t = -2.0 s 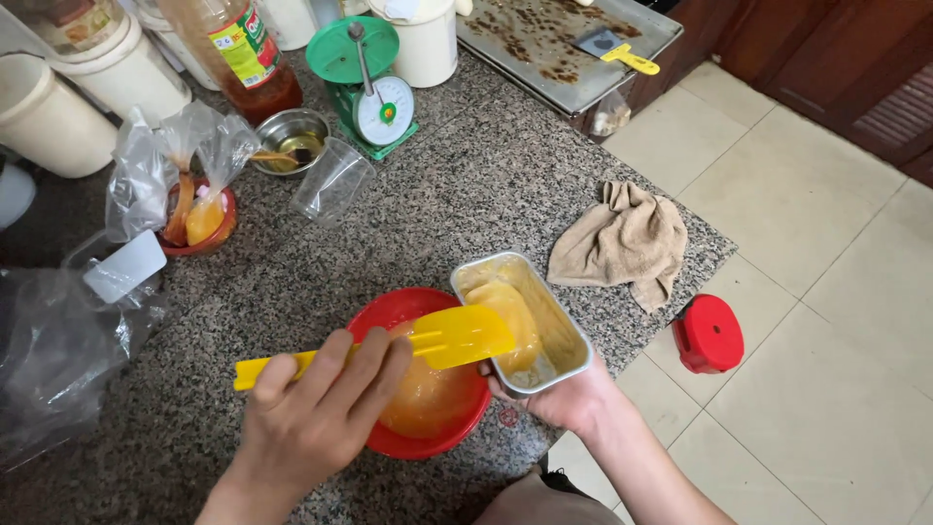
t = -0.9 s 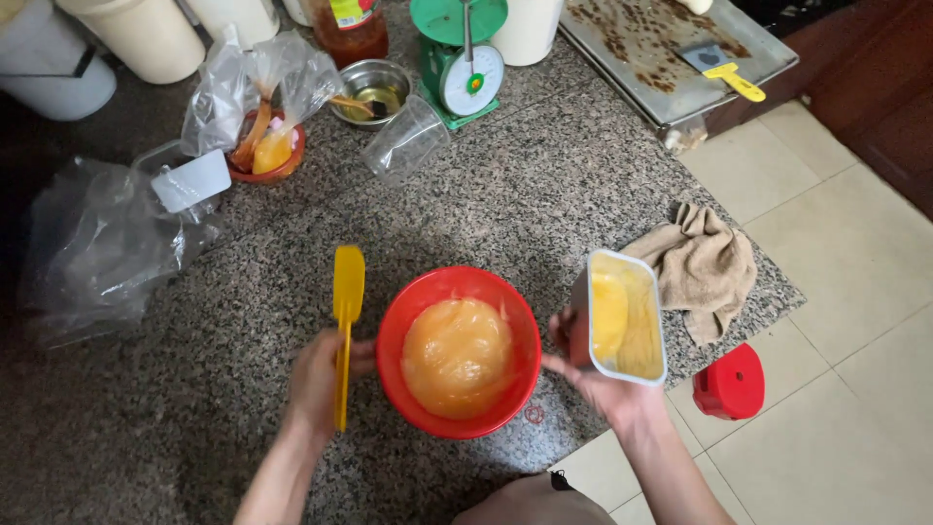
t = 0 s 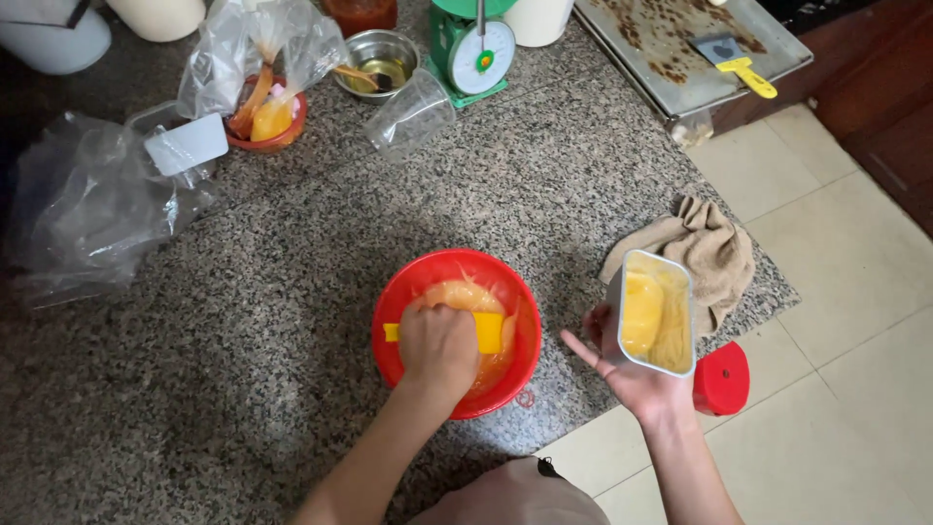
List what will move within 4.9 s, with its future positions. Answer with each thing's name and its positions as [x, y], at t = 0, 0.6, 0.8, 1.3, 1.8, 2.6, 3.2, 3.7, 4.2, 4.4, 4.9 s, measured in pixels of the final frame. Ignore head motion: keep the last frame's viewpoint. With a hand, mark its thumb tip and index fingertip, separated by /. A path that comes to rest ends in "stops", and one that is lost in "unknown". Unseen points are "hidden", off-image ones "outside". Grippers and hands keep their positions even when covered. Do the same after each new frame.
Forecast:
yellow plastic spatula: [449, 332] [454, 331] [442, 308] [529, 301] [409, 271] [450, 340] [459, 328] [534, 303] [429, 269] [406, 301] [407, 293]
rectangular metal loaf pan: [653, 314] [634, 325] [629, 317] [603, 313] [652, 311] [648, 329] [640, 321] [598, 318] [629, 309] [620, 318] [600, 257]
left hand: [464, 349]/[458, 342] [446, 327]/[456, 327] [435, 306]/[448, 296] [529, 319]/[546, 297] [416, 279]/[434, 261] [463, 344]/[459, 347] [457, 319]/[465, 320] [530, 308]/[550, 298] [431, 279]/[451, 261] [420, 307]/[422, 295] [416, 287]/[413, 297]
right hand: [670, 300]/[626, 298] [652, 309]/[609, 308] [641, 298]/[598, 295] [619, 285]/[576, 273] [666, 299]/[615, 297] [659, 315]/[610, 320] [660, 309]/[619, 309] [716, 315]/[663, 308] [693, 299]/[637, 295] [662, 294]/[605, 296] [618, 248]/[573, 247]

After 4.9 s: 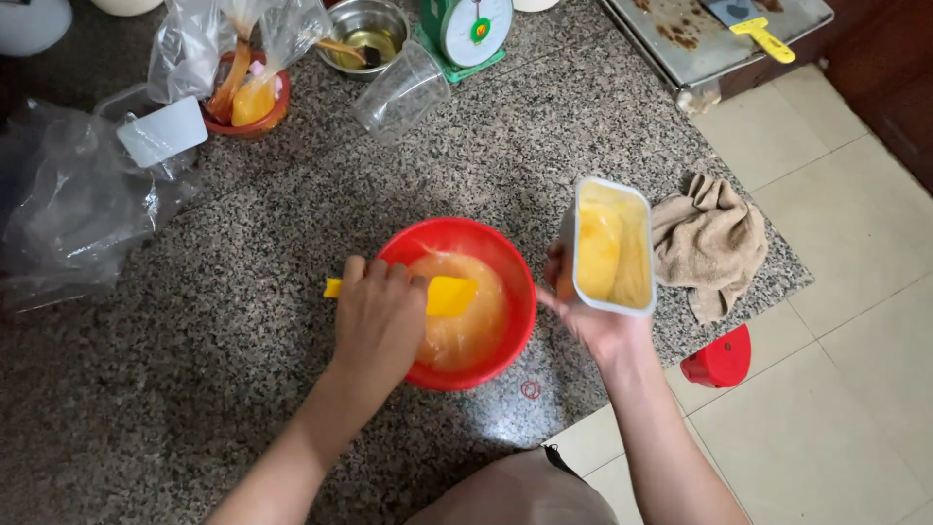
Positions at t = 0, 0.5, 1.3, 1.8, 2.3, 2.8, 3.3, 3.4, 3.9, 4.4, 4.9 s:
yellow plastic spatula: [405, 293] [425, 270] [429, 289] [490, 254] [473, 307] [401, 275] [434, 297] [433, 297] [429, 291] [505, 269] [482, 323]
rectangular metal loaf pan: [609, 248] [607, 254] [607, 294] [579, 283] [602, 295] [630, 299] [620, 301] [620, 302] [624, 308] [580, 297] [605, 304]
left hand: [415, 287]/[412, 296] [433, 270]/[432, 271] [430, 283]/[436, 285] [490, 257]/[501, 246] [471, 322]/[490, 300] [416, 271]/[420, 264] [446, 304]/[446, 304] [447, 304]/[448, 307] [428, 283]/[439, 287] [499, 283]/[516, 259] [474, 352]/[495, 319]
right hand: [629, 237]/[580, 238] [625, 238]/[580, 244] [630, 279]/[586, 278] [651, 271]/[599, 264] [655, 273]/[594, 266] [641, 282]/[591, 287] [629, 282]/[580, 296] [627, 283]/[576, 296] [632, 297]/[581, 289] [606, 265]/[553, 267] [620, 274]/[566, 274]

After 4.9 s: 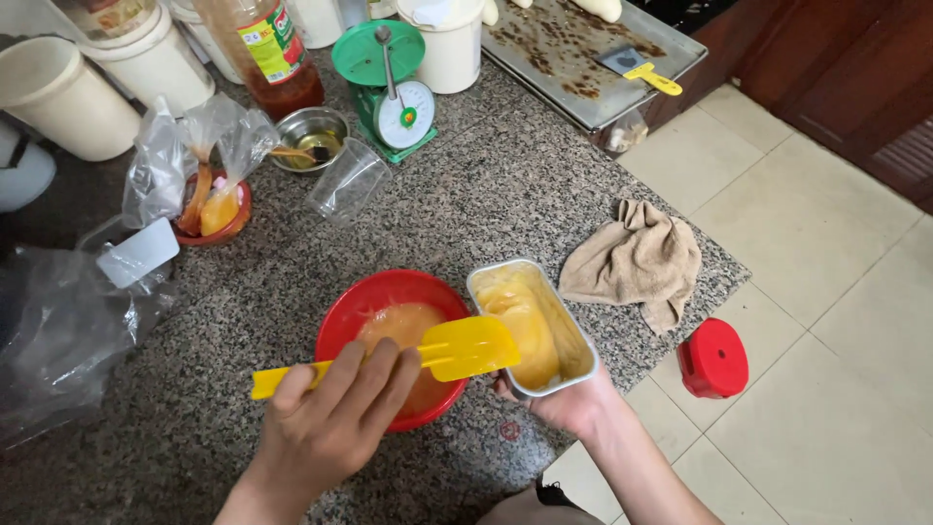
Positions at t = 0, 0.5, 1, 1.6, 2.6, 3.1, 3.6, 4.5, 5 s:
yellow plastic spatula: [397, 362] [285, 318] [297, 362] [347, 362] [359, 356] [389, 371] [401, 377] [385, 310] [422, 341]
rectangular metal loaf pan: [531, 328] [544, 316] [538, 291] [561, 325] [546, 316] [564, 310] [569, 323] [535, 317] [536, 325]
left hand: [390, 388]/[410, 357] [278, 328]/[279, 329] [299, 369]/[317, 367] [360, 364]/[354, 370] [361, 364]/[365, 360] [400, 381]/[401, 382] [411, 388]/[408, 384] [386, 319]/[400, 303] [426, 359]/[442, 333]
right hand: [537, 299]/[491, 309] [556, 296]/[514, 309] [549, 278]/[506, 286] [564, 303]/[520, 308] [564, 291]/[520, 300] [580, 289]/[535, 301] [578, 303]/[540, 315] [584, 296]/[546, 302] [597, 303]/[553, 305]

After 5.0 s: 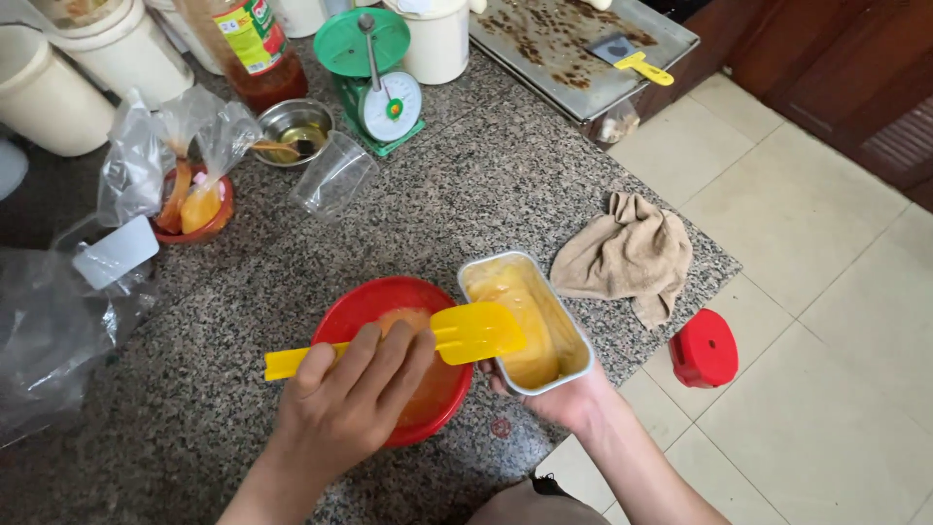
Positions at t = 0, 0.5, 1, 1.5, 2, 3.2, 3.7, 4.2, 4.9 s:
yellow plastic spatula: [405, 346] [297, 331] [352, 349] [387, 377] [369, 355] [288, 326] [297, 350] [302, 396] [381, 372]
rectangular metal loaf pan: [525, 324] [562, 311] [557, 322] [556, 325] [553, 325] [543, 317] [539, 297] [511, 253] [570, 311]
left hand: [409, 365]/[426, 337] [311, 338]/[320, 311] [360, 345]/[362, 344] [403, 393]/[398, 385] [363, 352]/[375, 351] [288, 332]/[294, 326] [295, 354]/[308, 350] [314, 407]/[318, 395] [389, 370]/[395, 375]
right hand: [587, 301]/[543, 303] [583, 295]/[537, 307] [564, 304]/[521, 325] [561, 307]/[520, 329] [563, 309]/[526, 325] [560, 297]/[518, 306] [542, 280]/[495, 294] [525, 235]/[480, 251] [584, 293]/[542, 302]

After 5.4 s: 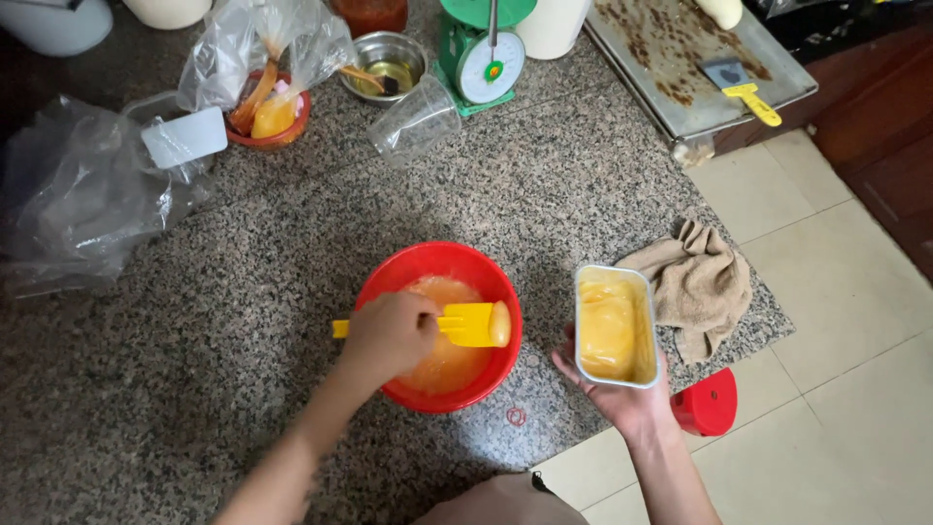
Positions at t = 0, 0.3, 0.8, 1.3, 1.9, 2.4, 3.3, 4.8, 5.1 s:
yellow plastic spatula: [429, 325] [456, 282] [503, 314] [380, 300] [422, 337] [429, 322] [498, 323] [425, 323] [431, 317]
rectangular metal loaf pan: [614, 327] [598, 313] [584, 320] [627, 320] [613, 329] [614, 332] [572, 321] [607, 337] [609, 340]
left hand: [429, 318]/[435, 327] [459, 293]/[470, 274] [510, 328]/[524, 307] [392, 301]/[398, 292] [438, 349]/[433, 349] [443, 325]/[444, 334] [501, 344]/[521, 317] [444, 337]/[438, 342] [438, 314]/[444, 318]
right hand: [638, 312]/[593, 313] [640, 306]/[604, 300] [654, 315]/[607, 302] [639, 314]/[595, 317] [627, 314]/[577, 324] [628, 313]/[576, 323] [661, 323]/[615, 311] [620, 314]/[567, 328] [626, 325]/[575, 333]

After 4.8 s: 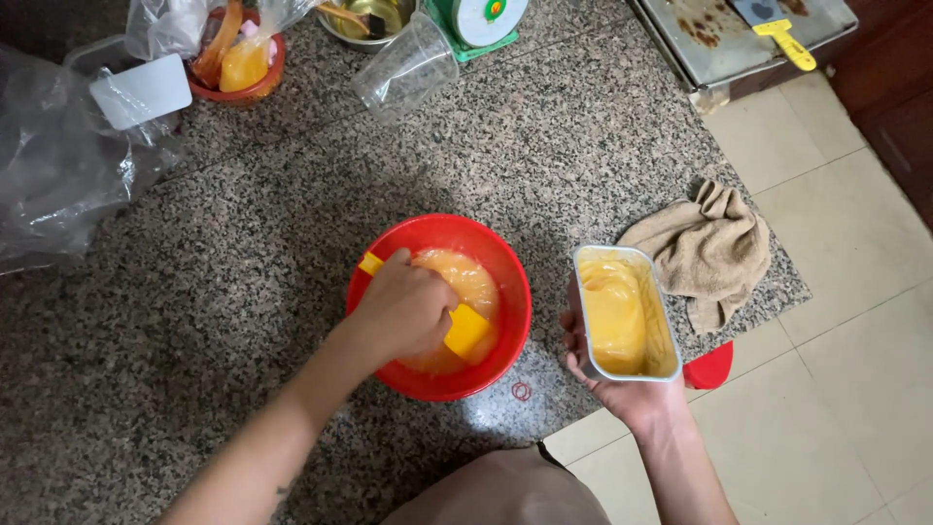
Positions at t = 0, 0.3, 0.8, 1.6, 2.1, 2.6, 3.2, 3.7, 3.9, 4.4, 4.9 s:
yellow plastic spatula: [427, 300] [434, 296] [533, 279] [322, 215] [332, 267] [366, 311] [425, 269] [462, 267] [478, 288] [471, 296] [444, 289]
rectangular metal loaf pan: [624, 314] [626, 316] [589, 297] [631, 307] [628, 284] [618, 222] [665, 315] [657, 323] [650, 324] [645, 325] [638, 325]
red mixing bowl with batter: [439, 306] [439, 306] [439, 306] [439, 306] [445, 310] [459, 308] stops
left hand: [449, 315]/[442, 320] [442, 294]/[448, 296] [523, 277]/[557, 275] [318, 221]/[315, 215] [328, 262]/[348, 274] [369, 318]/[379, 312] [437, 267]/[432, 267] [482, 276]/[472, 265] [486, 308]/[480, 298] [476, 322]/[466, 311] [456, 291]/[453, 295]
right hand: [639, 289]/[581, 304] [644, 300]/[589, 308] [683, 287]/[624, 283] [657, 289]/[607, 277] [650, 255]/[593, 254] [627, 217]/[578, 207] [684, 297]/[637, 298] [678, 303]/[629, 303] [663, 312]/[618, 310] [661, 316]/[618, 311] [651, 318]/[610, 315]

